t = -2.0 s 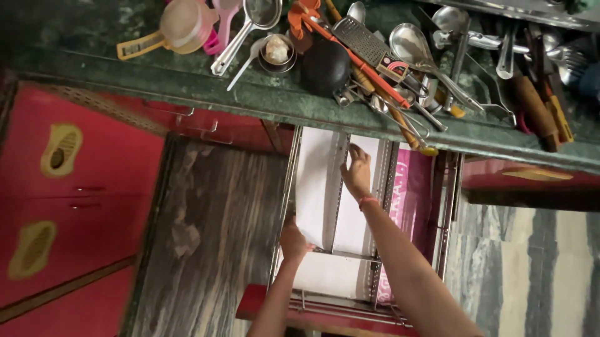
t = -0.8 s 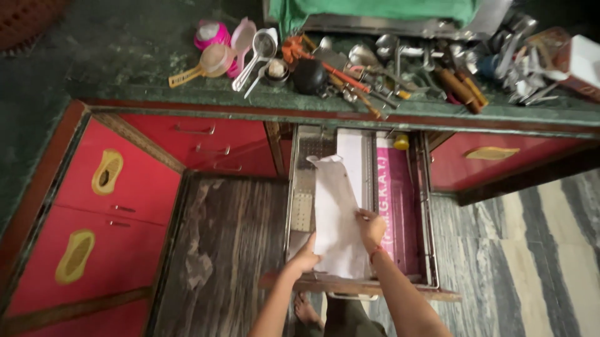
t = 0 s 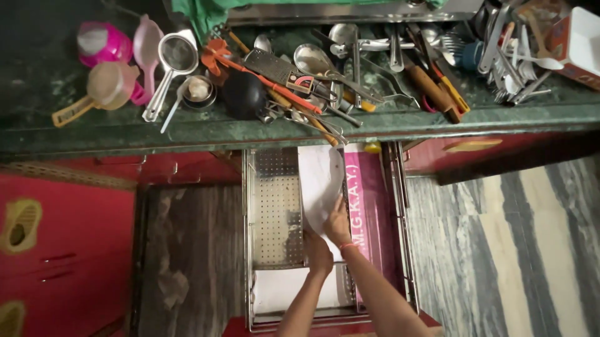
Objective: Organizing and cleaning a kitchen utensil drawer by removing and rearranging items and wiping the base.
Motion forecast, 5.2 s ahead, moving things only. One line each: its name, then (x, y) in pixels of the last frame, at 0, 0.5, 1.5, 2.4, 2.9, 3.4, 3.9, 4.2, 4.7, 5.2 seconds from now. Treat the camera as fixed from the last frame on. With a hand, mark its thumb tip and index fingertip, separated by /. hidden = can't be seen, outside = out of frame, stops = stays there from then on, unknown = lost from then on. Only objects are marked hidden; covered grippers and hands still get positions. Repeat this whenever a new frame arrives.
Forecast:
long white liner sheet: (322, 195) (321, 199) (335, 209) (334, 215) (333, 210) (327, 210) (330, 211) (344, 218) (361, 218) (362, 214)
pink printed liner sheet: (371, 220) (371, 220) (371, 220) (371, 220) (371, 220) (371, 220) (371, 220) (379, 200) (351, 155) (352, 153)
small yellow container: (372, 147) (372, 147) (372, 147) hidden hidden (372, 137) (392, 105) (391, 97) stops
left hand: (321, 251)/(304, 226) (319, 252)/(302, 231) (319, 229)/(310, 222) (303, 223)/(305, 211) (306, 223)/(305, 213) (298, 222)/(301, 209) (304, 225)/(302, 210) (318, 231)/(318, 217) (356, 251)/(347, 229) (359, 252)/(346, 229)
right hand: (325, 216)/(344, 194) (328, 212)/(335, 204) (351, 218)/(348, 211) (374, 157)/(379, 143) (368, 163)/(368, 149) (374, 139)/(373, 130) (410, 102)/(411, 106) (401, 198)/(398, 199) (362, 248)/(377, 240) (369, 242)/(374, 244)

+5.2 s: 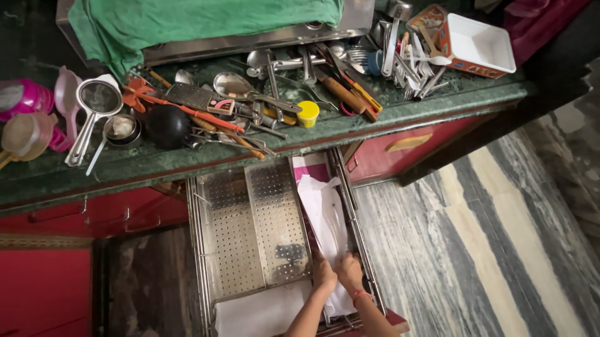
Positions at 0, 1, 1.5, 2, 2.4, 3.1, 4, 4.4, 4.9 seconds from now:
long white liner sheet: (326, 229) (329, 237) (342, 234) (349, 229) (343, 232) (332, 272) (153, 290) outside (5, 154)
pink printed liner sheet: (308, 172) (311, 164) (324, 161) (323, 160) (326, 159) (298, 199) outside outside outside
left hand: (330, 269)/(314, 248) (310, 250)/(307, 244) (312, 237)/(309, 237) (325, 221)/(322, 221) (318, 236)/(313, 215) (301, 280)/(299, 251) (105, 315)/(82, 281) outside outside
right hand: (337, 256)/(343, 257) (348, 255)/(350, 242) (362, 254)/(361, 245) (367, 255)/(365, 258) (363, 261)/(361, 249) (358, 304)/(353, 282) (194, 307)/(183, 280) (23, 267)/(23, 244) (39, 161)/(40, 145)

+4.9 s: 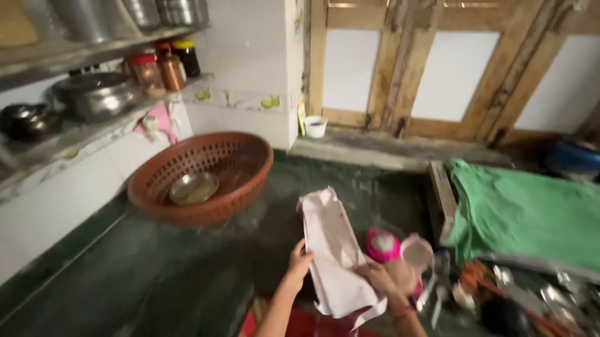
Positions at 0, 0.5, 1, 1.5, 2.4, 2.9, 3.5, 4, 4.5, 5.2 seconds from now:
long white liner sheet: (334, 253) (320, 221) (316, 212) stops
pink printed liner sheet: (304, 208) (319, 169) stops
short white liner sheet: outside outside outside outside outside outside outside outside outside (327, 231)
left hand: (313, 251)/(309, 235) (306, 230)/(299, 217) (324, 248)/(328, 235) outside outside outside outside outside outside (290, 249)/(287, 239)
right hand: (356, 268)/(354, 255) (334, 230)/(348, 217) (353, 252)/(356, 244) outside outside outside outside outside outside (364, 226)/(373, 211)

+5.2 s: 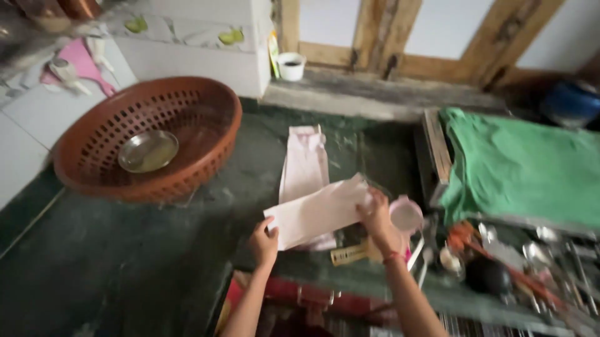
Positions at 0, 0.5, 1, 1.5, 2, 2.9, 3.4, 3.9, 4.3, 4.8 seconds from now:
short white liner sheet: (319, 213) (301, 214) (241, 154) stops
left hand: (276, 228)/(271, 218) (299, 191)/(297, 186) (315, 190)/(307, 171) (451, 297)/(458, 292) outside outside outside outside outside outside
right hand: (358, 205)/(369, 188) (316, 185)/(315, 180) (344, 161)/(325, 150) (490, 314)/(484, 296) outside outside outside outside outside outside

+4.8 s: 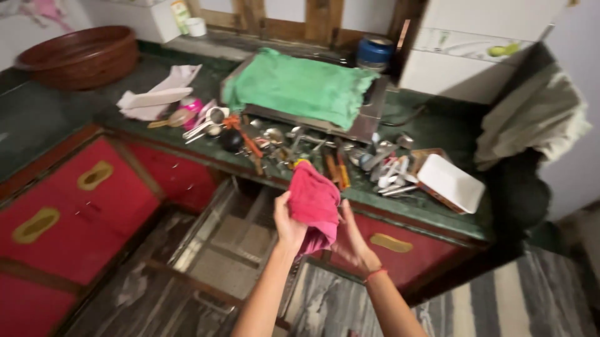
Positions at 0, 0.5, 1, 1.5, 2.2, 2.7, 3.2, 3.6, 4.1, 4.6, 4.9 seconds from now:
dark pink cloth: (314, 206) (293, 255) (285, 308) (311, 224) (306, 255) (319, 234) (315, 225) (308, 229) (292, 268) (313, 233) (291, 276)
left hand: (285, 194)/(301, 186) (269, 262)/(268, 258) (263, 274)/(266, 270) (261, 236)/(266, 220) (262, 236)/(266, 225) (262, 226)/(266, 218) (258, 217)/(262, 218) (254, 229)/(261, 216) (261, 225)/(265, 233) (261, 235)/(264, 231) (244, 242)/(259, 222)
right hand: (346, 203)/(316, 205) (290, 255)/(297, 238) (279, 312)/(277, 309) (304, 225)/(315, 219) (291, 255)/(295, 248) (318, 223)/(324, 224) (302, 224)/(302, 217) (308, 218)/(306, 209) (281, 261)/(281, 264) (301, 235)/(300, 231) (273, 279)/(280, 282)

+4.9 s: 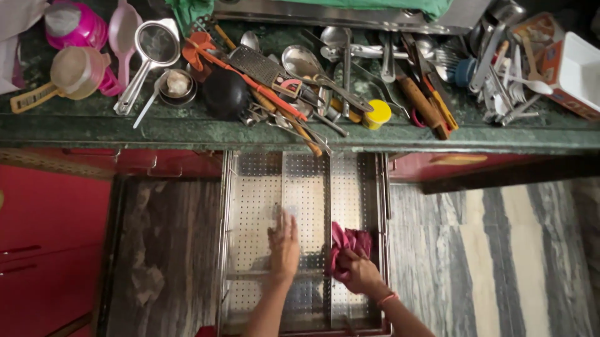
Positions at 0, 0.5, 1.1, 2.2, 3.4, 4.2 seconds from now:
dark pink cloth: (348, 248) (353, 224) (359, 282) (355, 293) (358, 296) (357, 298)
left hand: (279, 243)/(288, 209) (312, 275)/(283, 236) (308, 275)/(282, 238) (308, 277)/(279, 239) (306, 278)/(280, 241) (286, 300)/(307, 269)
right hand: (336, 268)/(343, 265) (348, 238)/(347, 219) (353, 295)/(362, 268) (351, 289)/(365, 275) (347, 322)/(342, 304) (348, 317)/(348, 309)

